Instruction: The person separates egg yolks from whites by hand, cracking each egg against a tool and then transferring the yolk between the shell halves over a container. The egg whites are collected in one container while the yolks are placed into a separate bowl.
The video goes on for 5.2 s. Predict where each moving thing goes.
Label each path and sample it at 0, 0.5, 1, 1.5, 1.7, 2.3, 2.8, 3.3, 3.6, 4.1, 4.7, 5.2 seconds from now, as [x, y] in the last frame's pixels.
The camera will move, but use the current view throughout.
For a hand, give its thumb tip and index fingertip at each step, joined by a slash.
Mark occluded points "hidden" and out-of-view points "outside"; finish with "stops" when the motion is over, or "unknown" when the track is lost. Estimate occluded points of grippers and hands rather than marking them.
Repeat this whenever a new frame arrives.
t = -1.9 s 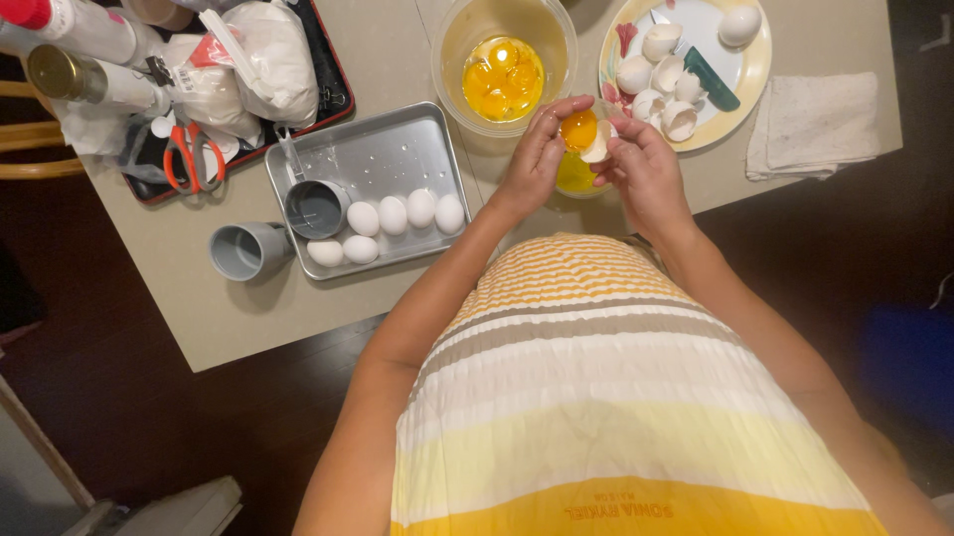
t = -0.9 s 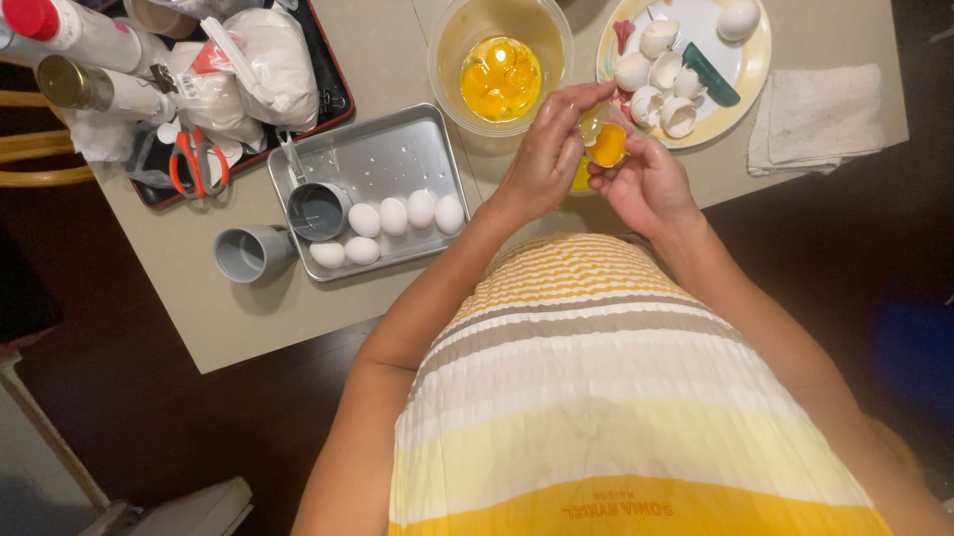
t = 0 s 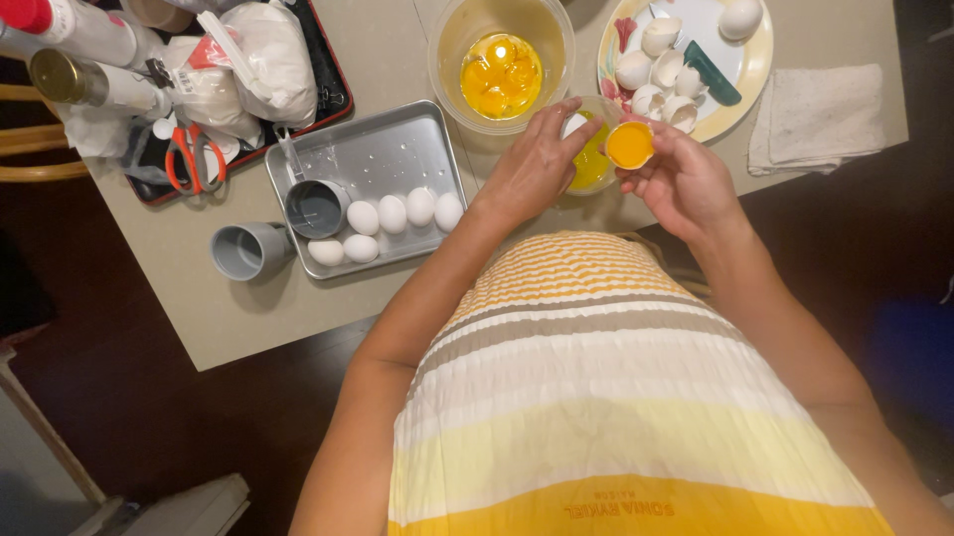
white eggshell half: [575, 127] [571, 124] [563, 129] [562, 130] [561, 130] [555, 124] [557, 132] [555, 128] [554, 151] [551, 140] [572, 126] [674, 55]
white eggshell half: [629, 144] [647, 137] [631, 137] [630, 136] [625, 135] [617, 128] [638, 119] [628, 121] [606, 86] [543, 30] [582, 116] [678, 51]
left hand: [559, 161]/[595, 118] [557, 162]/[593, 117] [562, 165]/[590, 121] [563, 165]/[591, 123] [563, 163]/[590, 125] [594, 153]/[590, 120] [586, 149]/[586, 137] [578, 167]/[584, 128] [566, 172]/[577, 122] [562, 151]/[559, 108] [569, 148]/[559, 84] [464, 176]/[468, 159]
right hand: [660, 137]/[626, 122] [683, 130]/[644, 109] [661, 125]/[629, 115] [661, 121]/[625, 112] [657, 122]/[620, 112] [649, 115]/[613, 105] [672, 103]/[630, 93] [659, 105]/[622, 98] [640, 69]/[601, 65] [560, 39]/[554, 10] [594, 106]/[583, 94] [728, 31]/[723, 16]

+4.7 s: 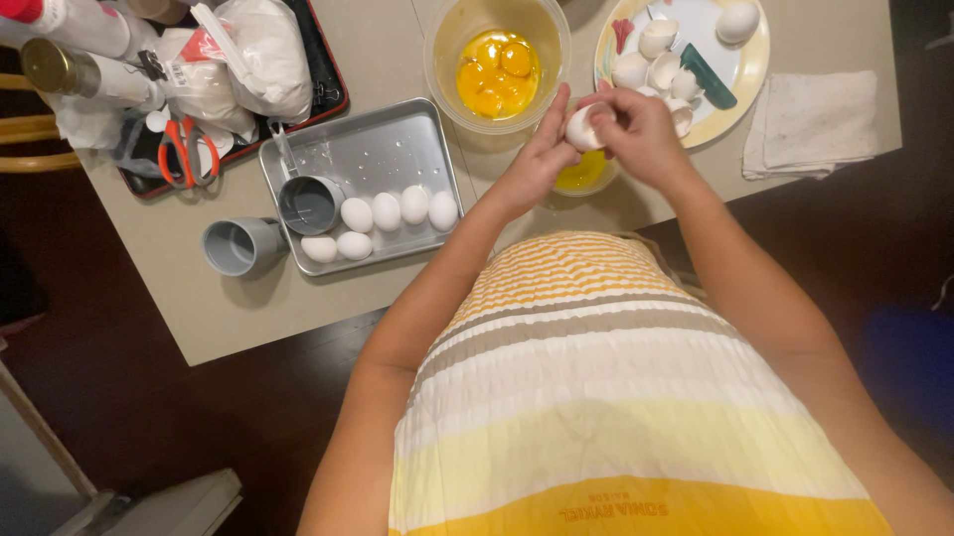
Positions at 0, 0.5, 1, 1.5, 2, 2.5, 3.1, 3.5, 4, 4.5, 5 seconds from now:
white eggshell half: [580, 131] [682, 64] stops
white eggshell half: [590, 122] [687, 60] stops
green-handled knife: [699, 67] [699, 67] [711, 59] [677, 124] [623, 150] [732, 65] [714, 76] stops
white egg: [416, 204] [418, 191] [419, 180] [558, 127] [589, 129] [585, 142] [586, 141] [588, 132] stops
left hand: [574, 153]/[566, 89] [468, 177]/[472, 160] [430, 195]/[436, 179] [551, 143]/[559, 98] [581, 148]/[586, 105] [577, 145]/[587, 113] [580, 151]/[579, 105] [586, 139]/[595, 107] stops
right hand: [601, 112]/[590, 99] [733, 43]/[729, 28] [729, 94]/[735, 66] [685, 146]/[686, 124] [637, 186]/[642, 156] [736, 102]/[754, 73] [589, 161]/[578, 119] [586, 145]/[586, 110] [586, 142]/[588, 113] [589, 144]/[591, 116] [596, 143]/[598, 109]

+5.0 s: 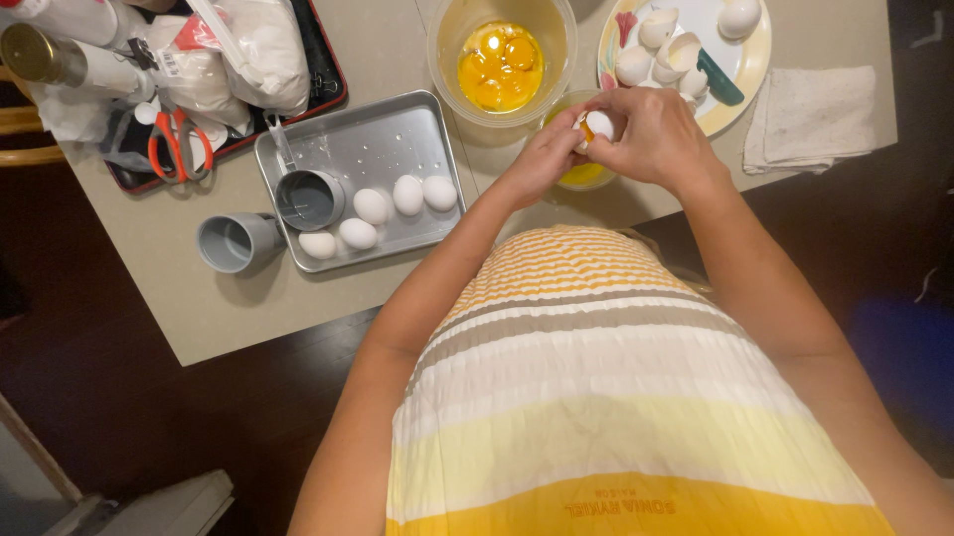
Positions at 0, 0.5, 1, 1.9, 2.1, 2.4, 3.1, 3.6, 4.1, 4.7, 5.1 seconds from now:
white egg: [592, 130] [586, 135] [588, 134] [575, 126] [577, 127] [578, 125] [589, 118] [585, 113] [575, 115] [580, 122] [581, 143]
white eggshell top half: [599, 124] [615, 115] [630, 111] [611, 145] [599, 146] [595, 145] [598, 147] [603, 151] [621, 138] [654, 118] [631, 91]
left hand: [580, 132]/[596, 104] [566, 120]/[596, 106] [568, 125]/[607, 108] [556, 120]/[585, 92] [557, 127]/[584, 90] [562, 131]/[583, 87] [576, 135]/[598, 84] [573, 127]/[592, 77] [567, 132]/[582, 83] [574, 142]/[587, 90] [579, 165]/[591, 116]
right hand: [594, 139]/[595, 105] [618, 131]/[602, 100] [662, 102]/[621, 90] [635, 143]/[613, 122] [621, 144]/[600, 127] [621, 140]/[599, 131] [625, 140]/[599, 123] [627, 140]/[597, 125] [651, 124]/[617, 112] [689, 103]/[646, 90] [661, 76]/[621, 68]

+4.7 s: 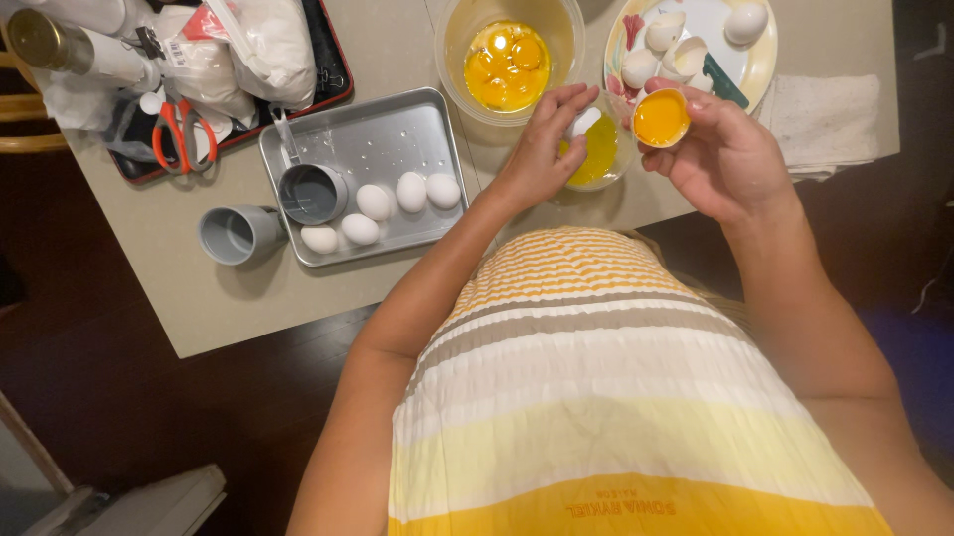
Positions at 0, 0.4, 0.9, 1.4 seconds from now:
white egg: [586, 121] [586, 143] [581, 141] [584, 129]
white eggshell top half: [660, 118] [638, 91] [546, 31] [593, 120]
left hand: [579, 141]/[593, 89] [584, 164]/[597, 115] [589, 160]/[589, 118] [566, 114]/[592, 97]
right hand: [696, 104]/[653, 90] [668, 77]/[628, 67] [572, 38]/[561, 9] [602, 109]/[594, 88]

